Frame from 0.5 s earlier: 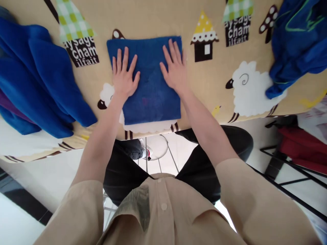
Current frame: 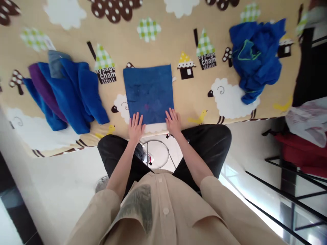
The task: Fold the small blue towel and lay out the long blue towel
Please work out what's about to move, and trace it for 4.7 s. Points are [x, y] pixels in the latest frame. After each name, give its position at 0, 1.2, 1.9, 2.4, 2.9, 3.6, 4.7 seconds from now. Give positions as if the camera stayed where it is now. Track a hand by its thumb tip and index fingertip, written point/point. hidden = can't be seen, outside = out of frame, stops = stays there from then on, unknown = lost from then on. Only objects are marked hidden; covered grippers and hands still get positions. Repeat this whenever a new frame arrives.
small blue towel: [149, 94] [150, 114] [150, 113] [150, 111] [150, 113] stops
left hand: [145, 125]/[143, 116] [132, 138]/[132, 139] [133, 138]/[135, 134] [133, 133]/[133, 130] [132, 133]/[132, 131] [132, 131]/[131, 129] [132, 132]/[128, 129]

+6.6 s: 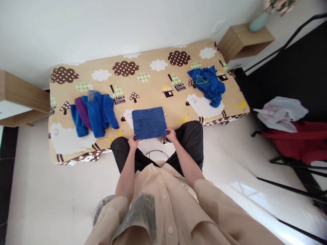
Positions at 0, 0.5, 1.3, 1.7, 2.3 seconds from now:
left hand: [137, 141]/[137, 135] [137, 138]/[137, 136] [135, 134]/[136, 136] stops
right hand: [166, 135]/[165, 130] [167, 133]/[165, 130] [166, 128]/[167, 131] [166, 128]/[167, 131] unknown

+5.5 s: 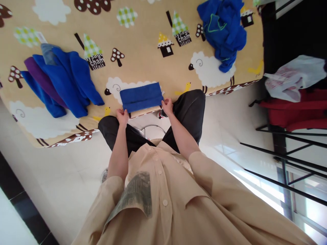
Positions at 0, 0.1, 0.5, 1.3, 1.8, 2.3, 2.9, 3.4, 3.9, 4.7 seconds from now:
small blue towel: [142, 97] [142, 96] [142, 97] [142, 96] [142, 99] [142, 100] [142, 100] [93, 96] [83, 102] [80, 88]
right hand: [163, 101]/[164, 100] [164, 102]/[164, 99] [159, 107]/[155, 99] [159, 99]/[157, 96] [158, 92]/[160, 94] [157, 94]/[153, 87] [156, 100]/[152, 98] [110, 108]/[111, 105] [95, 113]/[96, 109] [130, 104]/[127, 100]

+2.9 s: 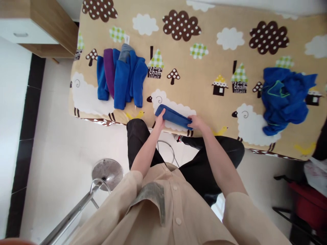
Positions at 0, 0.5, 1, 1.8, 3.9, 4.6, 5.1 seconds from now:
small blue towel: [174, 117] [139, 96] [128, 97] [136, 84] stops
left hand: [165, 109]/[162, 106] [136, 91]/[137, 85] [122, 95]/[125, 87] [126, 102]/[127, 92] [146, 142]/[149, 140] [145, 142]/[145, 139] [146, 140]/[147, 138]
right hand: [189, 125]/[186, 121] [147, 113]/[148, 110] [132, 109]/[134, 107] [168, 119]/[166, 114] outside [260, 126]/[261, 125] unknown

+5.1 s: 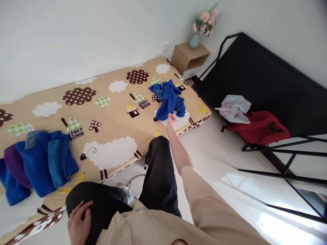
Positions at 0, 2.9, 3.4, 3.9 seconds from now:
long blue towel: hidden outside [47, 231] [98, 173]

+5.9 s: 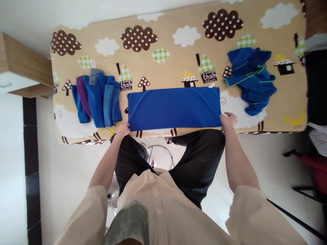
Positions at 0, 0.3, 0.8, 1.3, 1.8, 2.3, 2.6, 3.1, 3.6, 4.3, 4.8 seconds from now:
long blue towel: [174, 108] [172, 109] [175, 107] [170, 107] [168, 108] [165, 110] [163, 109] [164, 108] [161, 109] [169, 109] [169, 109]
left hand: [128, 130]/[130, 126] [128, 111]/[131, 110] [131, 93]/[131, 93] [145, 102]/[140, 95] [143, 105]/[140, 96] [143, 106]/[139, 97] [143, 106]/[139, 97] [143, 106]/[140, 97] [144, 106]/[140, 97] [137, 127]/[128, 123] unknown
right hand: [219, 113]/[221, 110] [180, 110]/[187, 103] [168, 118]/[175, 110] [172, 114]/[177, 108] [213, 85]/[215, 82] [219, 81]/[221, 79] [208, 89]/[212, 82] [200, 94]/[203, 87] [209, 102]/[214, 96] [207, 120]/[216, 121] [169, 133]/[177, 128]

